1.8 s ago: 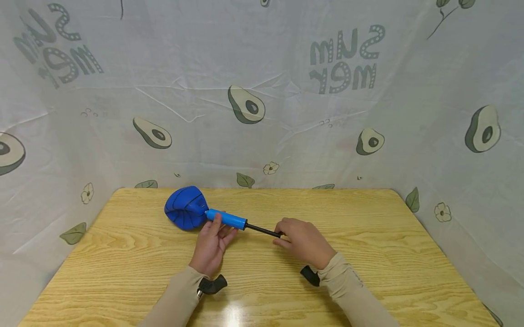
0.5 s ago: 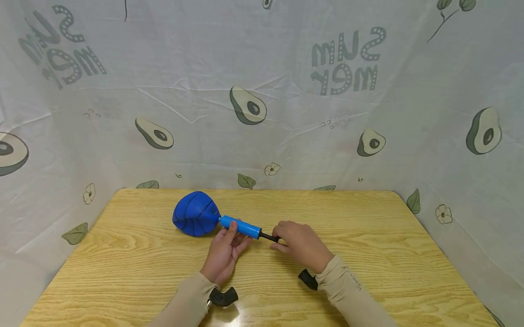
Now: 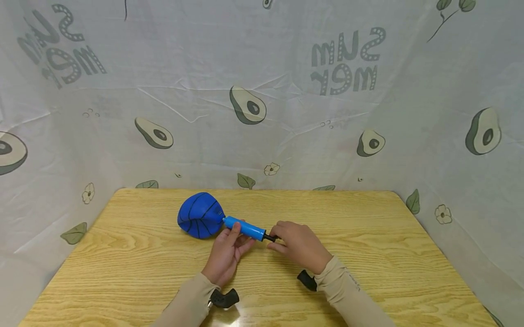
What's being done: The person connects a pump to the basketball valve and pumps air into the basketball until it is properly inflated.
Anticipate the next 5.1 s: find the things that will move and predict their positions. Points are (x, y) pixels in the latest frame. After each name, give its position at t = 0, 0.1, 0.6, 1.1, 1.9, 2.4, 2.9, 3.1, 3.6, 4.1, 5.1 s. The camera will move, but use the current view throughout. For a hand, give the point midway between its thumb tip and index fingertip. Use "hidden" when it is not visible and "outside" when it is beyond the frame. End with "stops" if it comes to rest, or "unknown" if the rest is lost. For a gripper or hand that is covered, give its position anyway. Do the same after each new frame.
small blue basketball: (201, 215) (200, 215) (193, 213) (182, 210) (201, 217) (201, 217) (190, 215) (185, 213) (185, 211) (199, 217) (195, 215)
blue hand pump with black plunger: (249, 230) (248, 229) (239, 224) (227, 220) (250, 231) (249, 229) (236, 222) (230, 220) (231, 221) (249, 230) (242, 227)
left hand: (246, 222) (245, 222) (234, 217) (221, 213) (246, 223) (245, 221) (231, 217) (224, 214) (225, 215) (245, 224) (238, 218)
right hand: (274, 245) (275, 244) (279, 242) (284, 238) (275, 245) (274, 243) (282, 238) (285, 234) (285, 238) (275, 243) (274, 247)

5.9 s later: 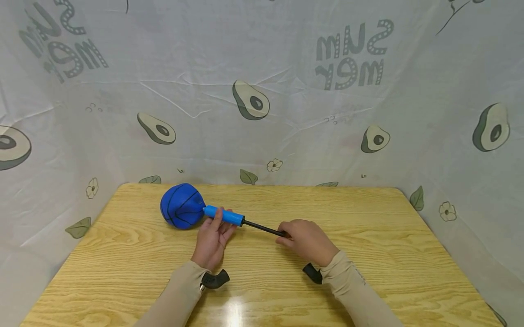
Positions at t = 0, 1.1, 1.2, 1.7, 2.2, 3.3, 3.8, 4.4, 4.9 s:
small blue basketball: (183, 206) (203, 212) (202, 212) (191, 208) (183, 206) (202, 211) (190, 208) (183, 206) (191, 208)
blue hand pump with black plunger: (229, 217) (250, 226) (249, 225) (237, 219) (229, 216) (250, 225) (236, 218) (229, 216) (239, 221)
left hand: (226, 209) (248, 217) (246, 216) (233, 210) (226, 208) (248, 217) (232, 209) (224, 207) (236, 213)

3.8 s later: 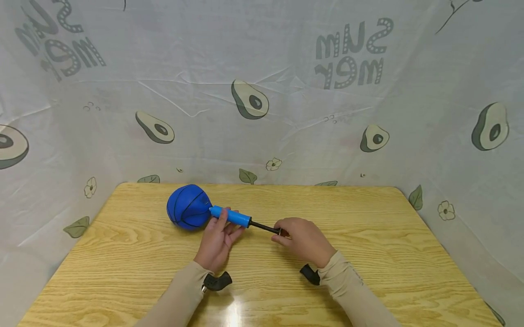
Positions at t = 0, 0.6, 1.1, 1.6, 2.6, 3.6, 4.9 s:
small blue basketball: (189, 207) (182, 205) (190, 208) (203, 212) (180, 205) (203, 211) (179, 202)
blue hand pump with black plunger: (235, 217) (228, 215) (238, 220) (251, 228) (227, 214) (251, 227) (225, 213)
left hand: (231, 208) (223, 206) (235, 212) (248, 217) (221, 206) (248, 218) (220, 203)

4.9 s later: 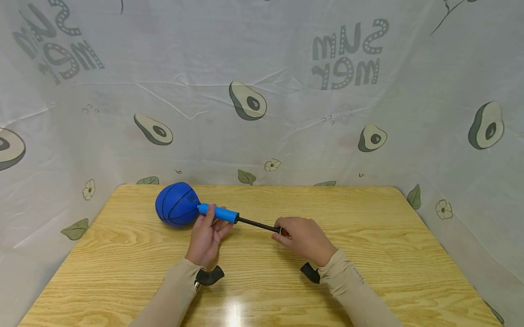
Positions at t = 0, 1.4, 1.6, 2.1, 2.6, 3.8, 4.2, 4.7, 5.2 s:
small blue basketball: (178, 204) (201, 210) (196, 208) (180, 204) (179, 205) (200, 210) (187, 206) (180, 203) (183, 207)
blue hand pump with black plunger: (224, 214) (247, 226) (241, 221) (224, 215) (226, 217) (246, 226) (230, 217) (225, 215) (230, 218)
left hand: (218, 205) (245, 216) (239, 213) (219, 206) (223, 208) (243, 215) (226, 208) (220, 207) (228, 210)

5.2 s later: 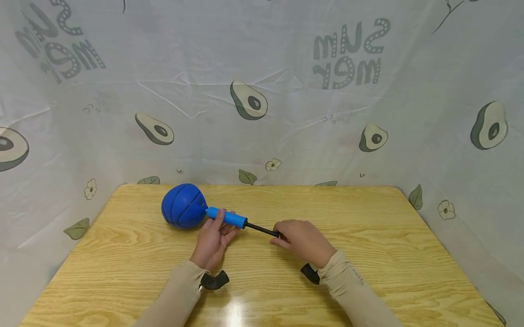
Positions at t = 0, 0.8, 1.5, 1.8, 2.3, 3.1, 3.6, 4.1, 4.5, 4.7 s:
small blue basketball: (183, 206) (203, 211) (183, 203) (182, 203) (200, 209) (198, 209) (187, 205) (186, 205) (203, 211) (206, 212)
blue hand pump with black plunger: (231, 218) (250, 227) (225, 215) (225, 215) (247, 228) (244, 224) (229, 218) (230, 219) (250, 228) (253, 231)
left hand: (229, 210) (248, 217) (221, 206) (222, 207) (245, 218) (241, 214) (224, 210) (225, 210) (246, 219) (249, 220)

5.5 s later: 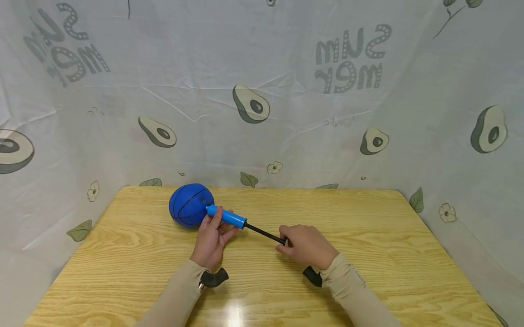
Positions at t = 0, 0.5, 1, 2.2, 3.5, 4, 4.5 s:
small blue basketball: (192, 205) (189, 204) (211, 213) (190, 202) (203, 212) (192, 207) (190, 207)
blue hand pump with black plunger: (230, 218) (229, 218) (254, 231) (227, 217) (247, 225) (232, 218) (234, 219)
left hand: (226, 208) (226, 210) (252, 221) (222, 208) (244, 216) (226, 209) (229, 211)

